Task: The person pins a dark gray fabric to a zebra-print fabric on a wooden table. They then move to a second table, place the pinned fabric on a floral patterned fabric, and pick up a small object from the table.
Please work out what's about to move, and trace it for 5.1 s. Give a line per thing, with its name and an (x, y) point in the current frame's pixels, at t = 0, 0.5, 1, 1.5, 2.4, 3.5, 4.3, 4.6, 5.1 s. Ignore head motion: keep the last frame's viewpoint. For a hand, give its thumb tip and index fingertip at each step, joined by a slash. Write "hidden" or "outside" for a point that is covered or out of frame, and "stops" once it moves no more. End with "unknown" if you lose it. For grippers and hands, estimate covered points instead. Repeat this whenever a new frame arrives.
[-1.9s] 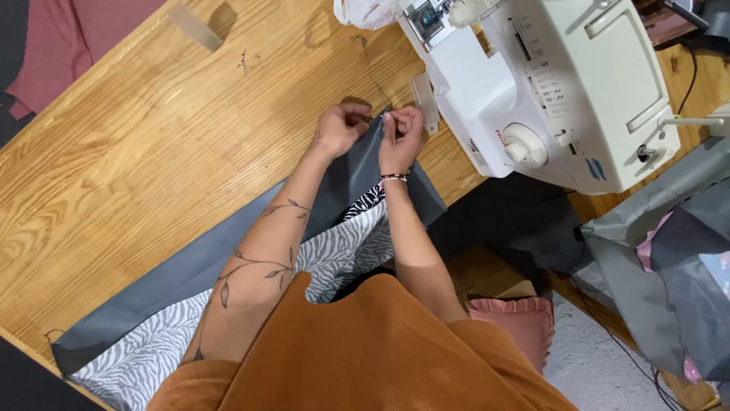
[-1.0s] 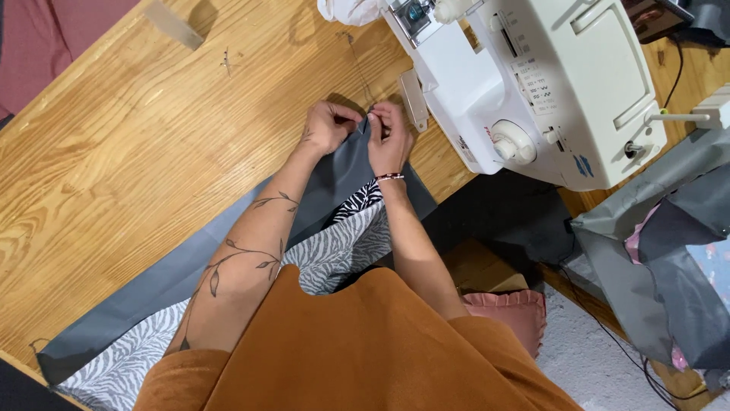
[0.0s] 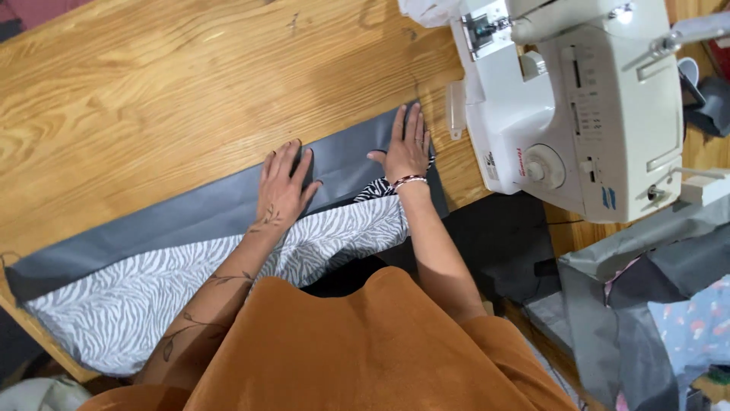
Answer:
gray fabric with zebra-print lining: (228, 234) (215, 241) (206, 242) (213, 238) (215, 236) (210, 240) (197, 243) (194, 244) (223, 235)
left hand: (318, 181)/(309, 150) (297, 197)/(276, 164) (309, 161)/(289, 148) (305, 159)/(295, 155) (304, 157)/(291, 155) (298, 159)/(289, 155) (283, 158)/(290, 154) (292, 160)/(297, 157) (245, 180)/(242, 172)
right hand: (370, 155)/(403, 107) (350, 158)/(401, 107) (334, 167)/(398, 109) (335, 169)/(398, 108) (309, 39)/(311, 32) (303, 150)/(302, 150) (299, 155)/(297, 154) (298, 161)/(299, 154) (300, 64)/(317, 58)

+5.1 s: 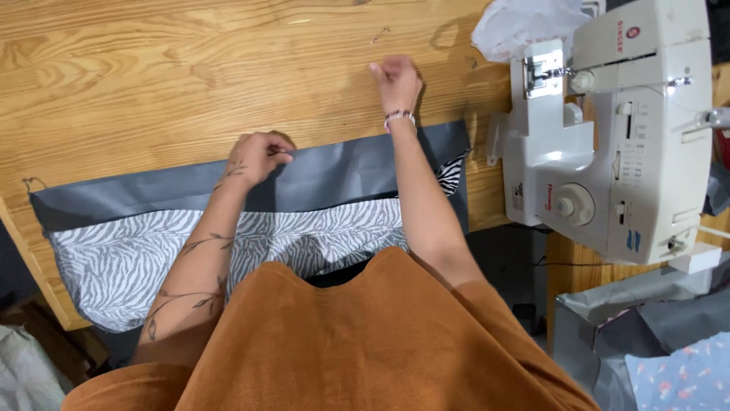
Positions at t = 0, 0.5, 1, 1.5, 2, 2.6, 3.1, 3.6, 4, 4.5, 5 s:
gray fabric with zebra-print lining: (260, 208) (254, 211) (250, 218) (253, 216) (248, 217) (246, 218) (246, 218) (250, 219) (256, 216) (266, 219) (244, 220)
sewing pin: hidden hidden hidden (296, 161) (232, 161) (231, 162) (229, 167) (222, 173) hidden hidden hidden
left hand: (293, 160)/(292, 152) (238, 165)/(234, 161) (231, 166)/(232, 164) (220, 166)/(220, 164) (220, 167)/(220, 162) (216, 167)/(218, 165) (210, 167)/(222, 165) (223, 171)/(227, 170) (181, 174)/(185, 168) (139, 194)/(111, 187) (149, 202)/(72, 195)
right hand: (370, 66)/(385, 64) (381, 55)/(375, 46) (363, 98)/(362, 97) (298, 160)/(301, 159) (242, 163)/(240, 159) (245, 168)/(241, 165) (236, 168)/(233, 168) (230, 175)/(230, 164) (357, 72)/(352, 61) (385, 47)/(388, 41) (313, 82)/(310, 74)

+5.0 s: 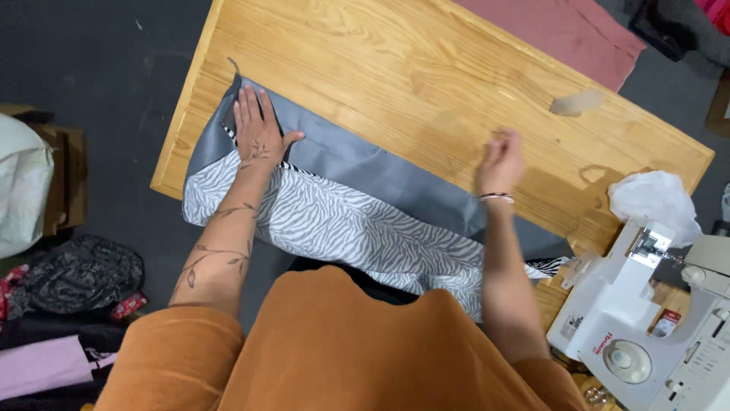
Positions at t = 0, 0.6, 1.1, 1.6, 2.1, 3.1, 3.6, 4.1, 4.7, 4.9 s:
gray fabric with zebra-print lining: (359, 196) (347, 194) (345, 188) (346, 188) (339, 184) (351, 169) (356, 172) (360, 185) stops
sewing pin: hidden (370, 166) (367, 162) (372, 162) (347, 152) (266, 89) stops
left hand: (304, 134)/(262, 90) (267, 111)/(252, 83) (243, 84)/(238, 84) (244, 87)/(240, 92) (246, 84)/(245, 84) (245, 80)/(231, 80) (243, 78)/(240, 75) (244, 79)/(246, 77) (244, 75)/(247, 73) (241, 67)/(239, 66)
right hand: (496, 137)/(498, 131) (366, 167)/(371, 165) (371, 166)/(373, 165) (370, 167)/(371, 167) (346, 155)/(348, 154) (266, 95)/(268, 95) (264, 96)/(266, 96) (261, 89)/(262, 90) (257, 91)/(272, 82) (265, 90)/(274, 82)

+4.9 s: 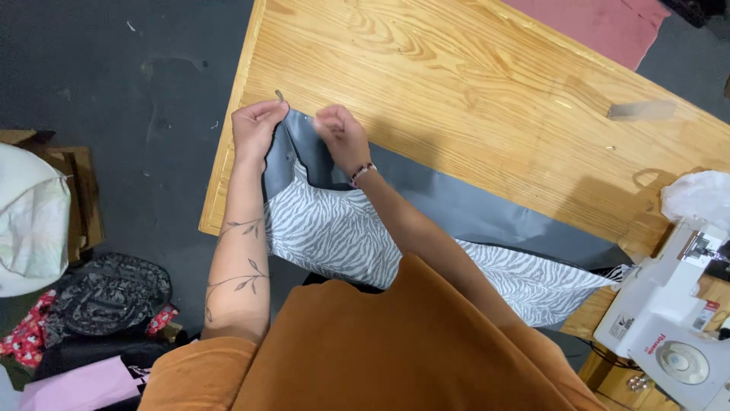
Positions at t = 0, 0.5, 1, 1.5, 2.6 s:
gray fabric with zebra-print lining: (422, 219) (404, 224) (426, 263) (396, 344) outside
left hand: (287, 102)/(283, 99) (308, 151)/(294, 127) (291, 193)/(288, 184) (305, 329)/(281, 332) outside
right hand: (314, 123)/(321, 113) (403, 191)/(401, 188) (336, 208)/(324, 199) (254, 336)/(250, 323) outside

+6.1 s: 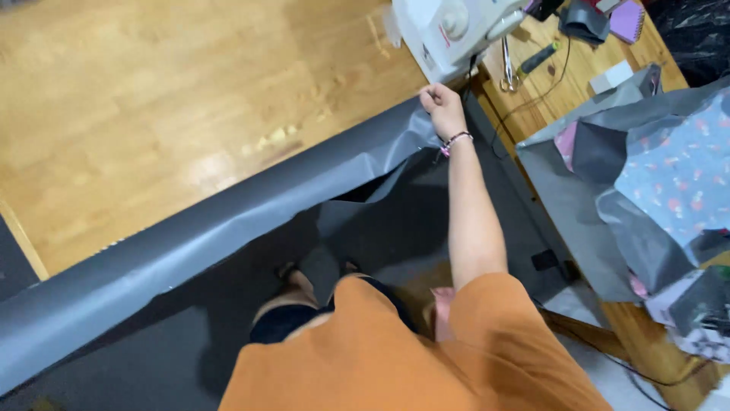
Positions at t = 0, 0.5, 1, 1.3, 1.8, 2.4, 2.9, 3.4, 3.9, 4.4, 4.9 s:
gray fabric with zebra-print lining: (228, 223) (207, 153) (216, 149) (214, 160) (239, 109) (230, 99) (240, 95) (234, 82) (229, 92) (215, 107) (211, 106)
right hand: (421, 95)/(417, 93) (422, 41)/(422, 46) (369, 44)/(371, 47) (356, 46)/(367, 50) (356, 46)/(366, 41) (356, 46)/(365, 44) (353, 45)/(365, 42) (357, 33)/(362, 27) (357, 44)/(362, 34) outside outside

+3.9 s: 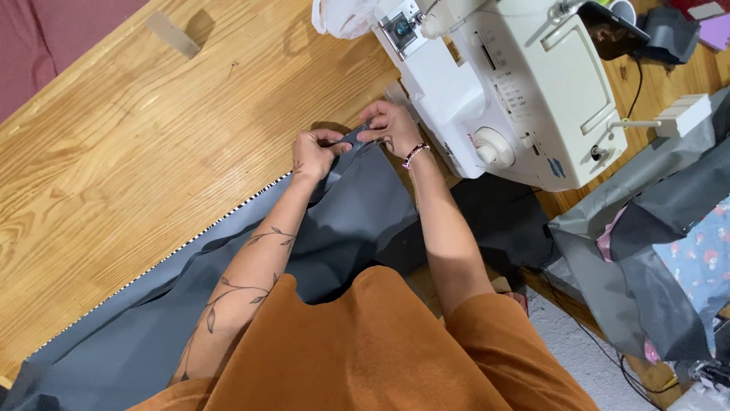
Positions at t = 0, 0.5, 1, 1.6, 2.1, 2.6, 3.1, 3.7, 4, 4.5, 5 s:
gray fabric with zebra-print lining: (217, 268) (211, 287) (208, 286) (222, 283) (224, 289) (228, 291) (220, 288) (217, 284) (218, 285) (256, 244) (256, 244)
small clear plastic pin box: (172, 35) (172, 35) (172, 35) (172, 35) (172, 35) (172, 35) (172, 35) (172, 35) (172, 35) (172, 35) (205, 80)
sewing pin: (233, 66) hidden hidden (353, 127) (349, 130) (343, 140) (346, 134) (346, 138) hidden hidden hidden
left hand: (349, 146)/(343, 137) (336, 147)/(340, 143) (340, 145)/(334, 140) (339, 139)/(335, 133) (338, 145)/(338, 138) (338, 145)/(340, 138) (338, 144)/(342, 137) (342, 143)/(347, 138) (339, 138)/(344, 132) (210, 57)/(122, 35) (202, 99)/(204, 83)
right hand: (354, 141)/(359, 118) (253, 81)/(242, 63) (280, 77)/(282, 82) (356, 130)/(353, 125) (360, 135)/(353, 132) (355, 137)/(350, 139) (352, 133)/(353, 135) (348, 139)/(358, 130) (350, 135)/(349, 102) (227, 69)/(222, 51) (208, 77)/(201, 69)

